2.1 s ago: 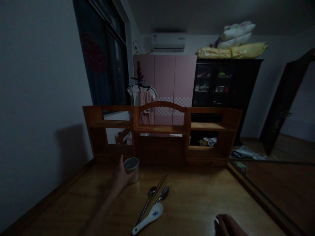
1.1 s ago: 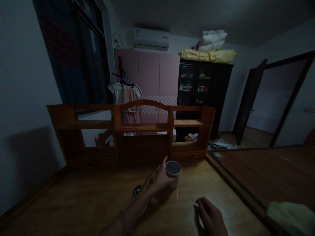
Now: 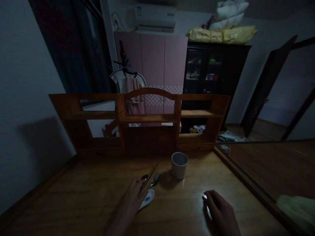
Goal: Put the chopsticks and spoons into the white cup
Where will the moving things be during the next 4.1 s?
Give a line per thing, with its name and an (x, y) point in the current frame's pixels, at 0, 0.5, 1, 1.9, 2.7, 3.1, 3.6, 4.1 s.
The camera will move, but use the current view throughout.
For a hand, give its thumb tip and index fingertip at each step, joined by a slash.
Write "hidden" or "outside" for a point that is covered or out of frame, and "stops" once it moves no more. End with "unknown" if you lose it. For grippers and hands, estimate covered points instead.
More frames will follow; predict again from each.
wooden chopsticks: (149, 180) (150, 178) (151, 170) (173, 180) (171, 188) stops
left hand: (146, 189)/(147, 182) (143, 186)/(146, 179) (142, 189)/(144, 186) (171, 202)/(172, 198) (171, 208)/(174, 210) (169, 208)/(174, 210) (169, 207)/(172, 209) (171, 206)/(173, 208)
right hand: (207, 196)/(205, 199) (208, 196)/(205, 200) (208, 195)/(205, 195) (171, 184)/(169, 184) (170, 193)/(167, 190) (170, 192)/(169, 195) stops

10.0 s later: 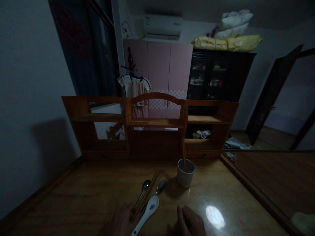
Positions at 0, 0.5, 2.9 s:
left hand: (135, 214)/(136, 216) (129, 217)/(133, 213) (134, 210)/(136, 210)

